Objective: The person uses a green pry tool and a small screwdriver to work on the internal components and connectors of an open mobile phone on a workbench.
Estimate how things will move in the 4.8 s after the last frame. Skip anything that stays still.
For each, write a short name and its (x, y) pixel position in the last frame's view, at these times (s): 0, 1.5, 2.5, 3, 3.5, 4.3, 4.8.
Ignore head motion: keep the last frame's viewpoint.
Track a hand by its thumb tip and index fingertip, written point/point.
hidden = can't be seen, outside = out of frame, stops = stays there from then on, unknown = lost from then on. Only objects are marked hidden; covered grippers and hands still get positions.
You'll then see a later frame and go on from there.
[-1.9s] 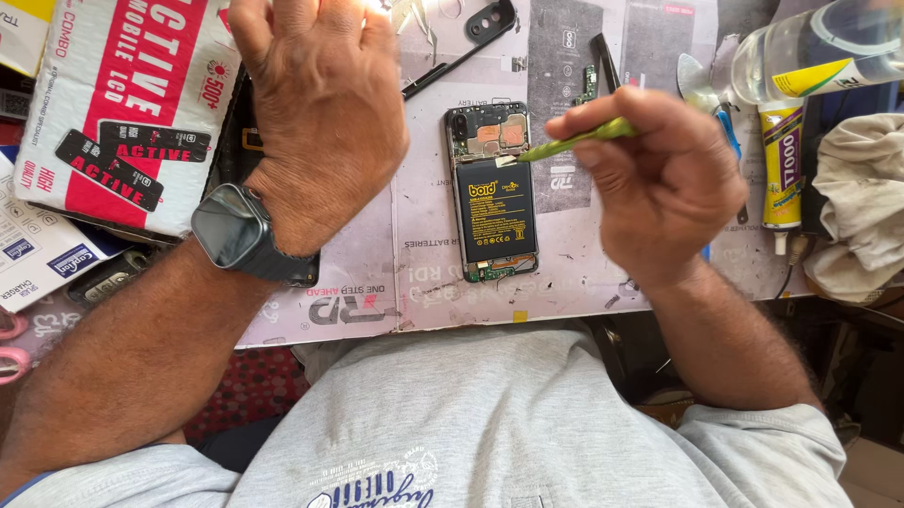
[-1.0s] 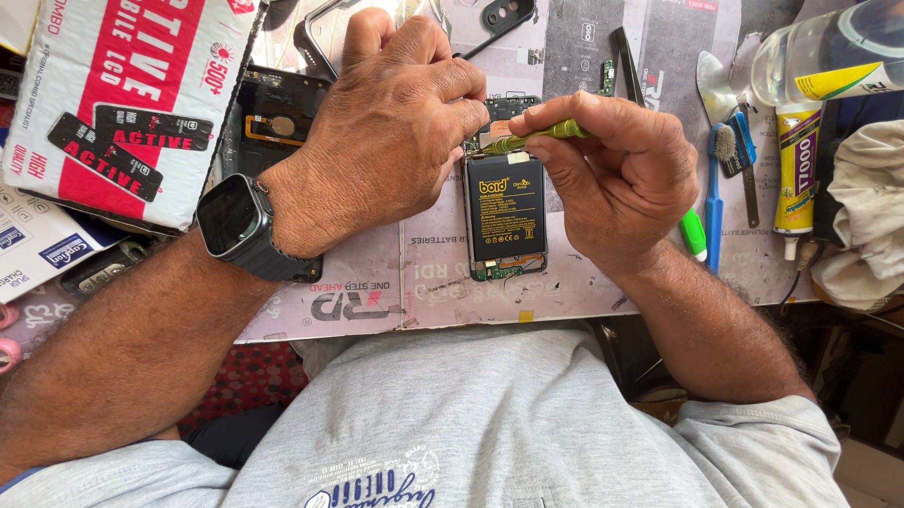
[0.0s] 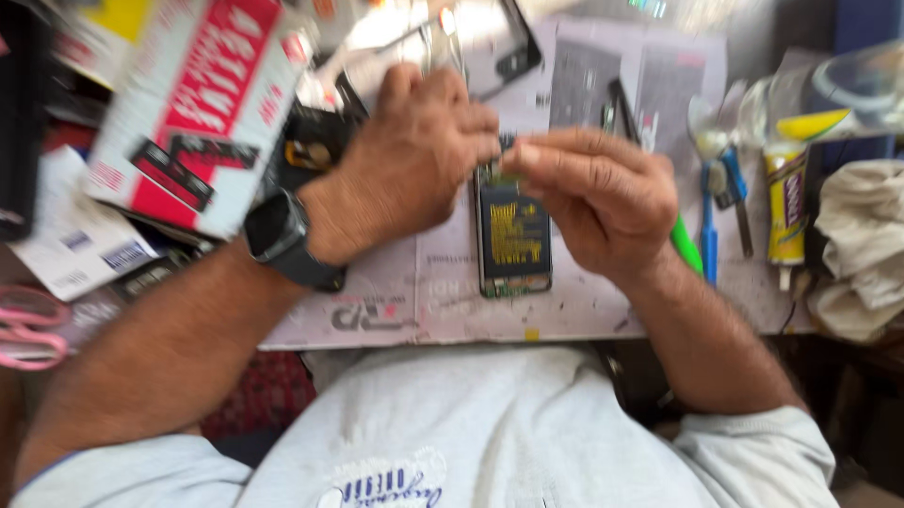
lime-green precision screwdriver: (501, 171) (505, 175) (503, 174) (502, 174) (500, 173) (530, 160) (579, 134)
left hand: (454, 163)/(489, 151) (463, 155)/(476, 151) (457, 154)/(478, 150) (458, 153)/(477, 148) (456, 152)/(477, 146) (456, 147)/(482, 143) (452, 135)/(452, 139)
right hand: (530, 178)/(525, 157) (517, 186)/(517, 163) (514, 181)/(512, 157) (507, 185)/(516, 167) (510, 181)/(511, 158) (553, 161)/(566, 123) (596, 136)/(638, 100)

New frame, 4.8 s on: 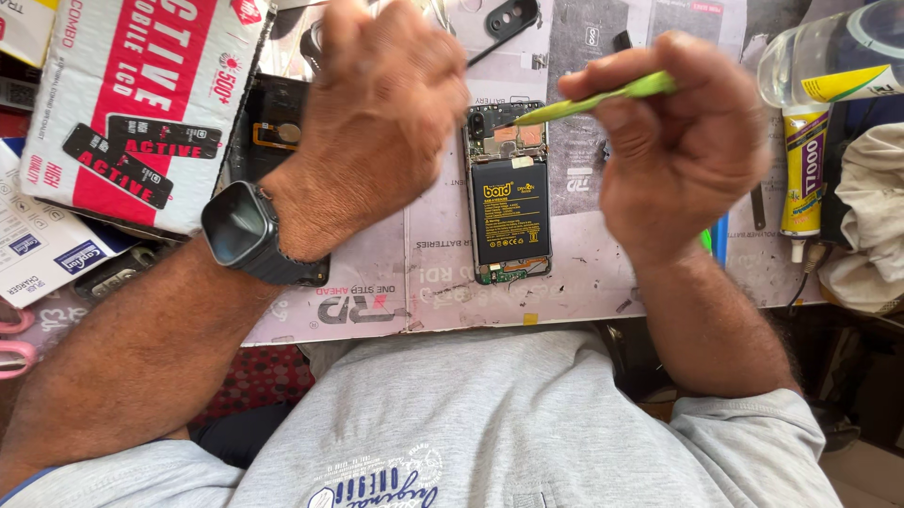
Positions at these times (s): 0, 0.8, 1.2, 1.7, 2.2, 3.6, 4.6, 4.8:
lime-green precision screwdriver: (590, 103) (551, 189) (559, 194) (553, 182) (540, 184) (605, 174) (591, 187) (591, 187)
teal-green screwdriver: hidden hidden hidden hidden hidden hidden (694, 222) (590, 217)
left hand: (442, 103)/(443, 108) (462, 166)/(487, 82) (464, 164)/(483, 69) (465, 164)/(469, 90) (466, 162)/(469, 94) (487, 151)/(485, 101) (479, 154)/(477, 110) (467, 156)/(469, 115)
right hand: (611, 105)/(664, 61) (562, 222)/(613, 195) (566, 230)/(615, 205) (563, 226)/(602, 189) (547, 238)/(581, 191) (586, 190)/(614, 162) (674, 224)/(713, 205) (583, 233)/(605, 206)

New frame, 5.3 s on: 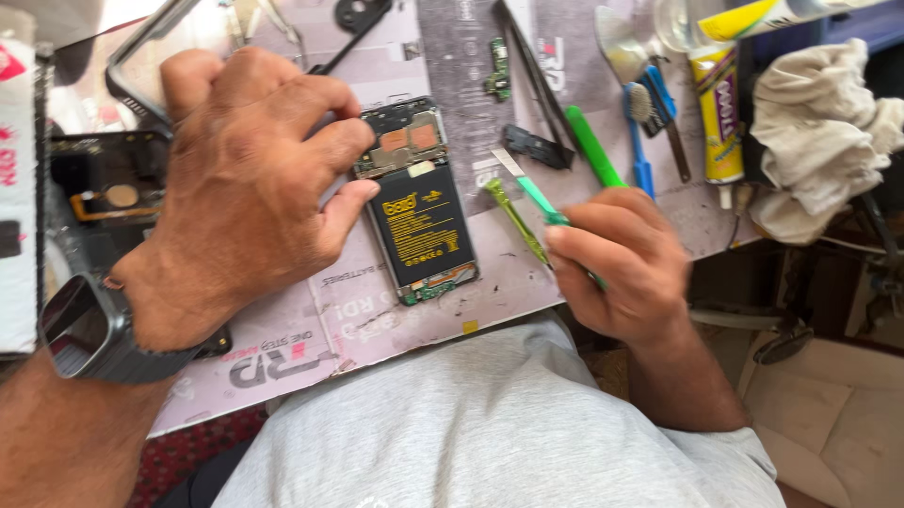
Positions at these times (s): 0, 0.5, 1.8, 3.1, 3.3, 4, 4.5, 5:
teal-green screwdriver: (548, 214) (531, 177) (472, 151) stops
green utility knife: (595, 151) (595, 151) (563, 214) (457, 217) stops
left hand: (377, 188)/(365, 145) (373, 184)/(366, 136) (369, 202)/(359, 150) (366, 198)/(351, 157) (365, 200)/(349, 156) (359, 214)/(350, 158) (363, 212)/(350, 168) (351, 173)/(348, 176)
right hand: (546, 248)/(557, 230) (529, 253)/(551, 221) (572, 258)/(550, 207) (471, 241)/(467, 220) (471, 241)/(466, 218) (466, 242)/(465, 223) (466, 239)/(460, 221) (470, 236)/(459, 216)

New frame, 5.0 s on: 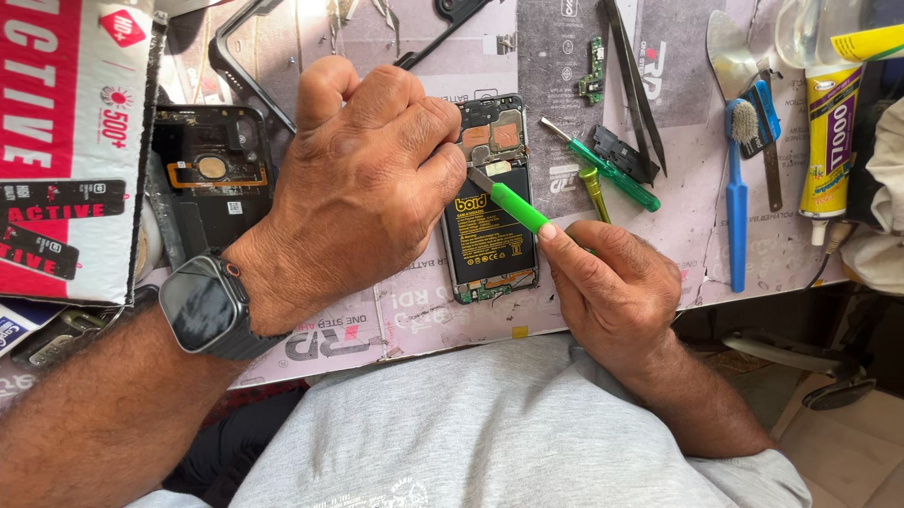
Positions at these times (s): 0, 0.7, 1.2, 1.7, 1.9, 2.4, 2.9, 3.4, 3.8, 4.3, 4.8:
green utility knife: (531, 217) (530, 216) (646, 206) (633, 183) (619, 167) (537, 115) (668, 104) (636, 156) (703, 113) (687, 183) (661, 227)
left hand: (444, 165)/(441, 168) (449, 158)/(441, 164) (443, 156)/(445, 159) (458, 172)/(445, 161) (453, 172)/(440, 158) (450, 170)/(436, 152) (445, 170)/(435, 162) (452, 169)/(436, 170) (331, 37)/(302, 28) (220, 52)/(237, 24) (457, 230)/(450, 112)
right hand: (545, 245)/(542, 225) (545, 245)/(544, 223) (639, 242)/(663, 197) (635, 229)/(646, 183) (598, 189)/(627, 156) (513, 149)/(551, 130) (595, 153)/(609, 146) (578, 199)/(601, 181) (636, 168)/(649, 156) (672, 232)/(654, 218) (660, 276)/(676, 205)

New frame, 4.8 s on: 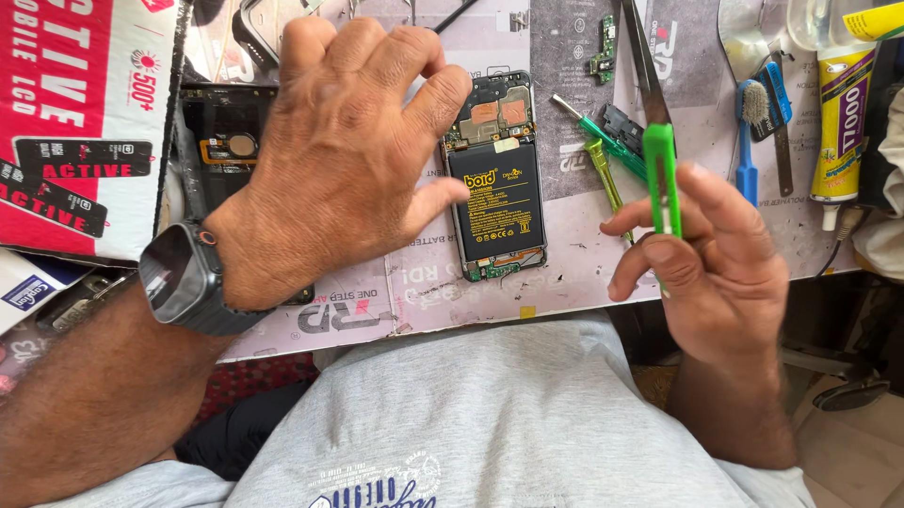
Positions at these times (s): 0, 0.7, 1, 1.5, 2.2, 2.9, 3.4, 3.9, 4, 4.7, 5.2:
open smartphone: (494, 176) (481, 178) (470, 184) (472, 199) (456, 172) (472, 170) (474, 186) stops
green utility knife: (664, 200) (556, 226) (524, 246) (519, 274) (655, 267) (681, 159) (654, 165) (646, 163) (645, 162) (647, 144) (656, 164)
left hand: (466, 201)/(462, 80) (463, 232)/(402, 168) (461, 246)/(401, 164) (471, 239)/(397, 160) (444, 185)/(431, 135) (468, 169)/(454, 118) (476, 173)/(444, 148) (470, 172)/(434, 154) (471, 173)/(436, 155) (476, 174)/(440, 150) (471, 168)/(430, 153)
right hand: (663, 247)/(679, 179) (502, 258)/(543, 200) (487, 266)/(515, 223) (471, 292)/(511, 251) (602, 261)/(626, 222) (648, 181)/(643, 142) (613, 172)/(620, 139) (604, 176)/(610, 143) (609, 171)/(612, 145) (631, 146)/(618, 144) (621, 165)/(620, 153)

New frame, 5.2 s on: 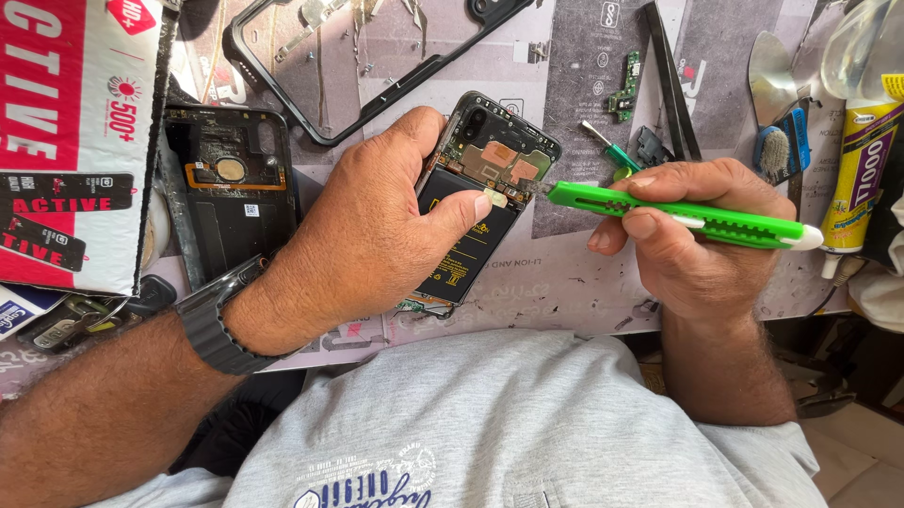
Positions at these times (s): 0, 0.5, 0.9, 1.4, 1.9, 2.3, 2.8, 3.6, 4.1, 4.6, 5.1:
open smartphone: (475, 205) (473, 205) (473, 208) (470, 213) (471, 212) (472, 215) (475, 213) (481, 200) (476, 199) (491, 201) (482, 183)
teal-green screwdriver: (616, 154) (616, 154) (616, 154) (616, 154) (616, 154) (616, 154) (616, 154) (616, 154) (616, 154) (647, 165) (646, 247)
green utility knife: (681, 216) (679, 200) (681, 205) (629, 207) (634, 202) (637, 180) (680, 204) (610, 309) (568, 265) stops
left hand: (480, 200)/(435, 179) (481, 200)/(439, 179) (482, 203)/(442, 177) (467, 203)/(442, 182) (470, 204)/(440, 180) (475, 208)/(445, 184) (466, 206)/(440, 187) (468, 189)/(470, 162) (471, 181)/(458, 154) (474, 183)/(464, 152) (468, 168)/(462, 142)
right hand: (642, 211)/(643, 197) (652, 199)/(646, 189) (656, 210)/(651, 190) (590, 218)/(595, 187) (594, 215)/(599, 184) (614, 186)/(603, 173) (657, 211)/(643, 184) (586, 314)/(582, 300) (743, 251)/(767, 237) (694, 230)/(709, 211) (682, 274)/(683, 262)

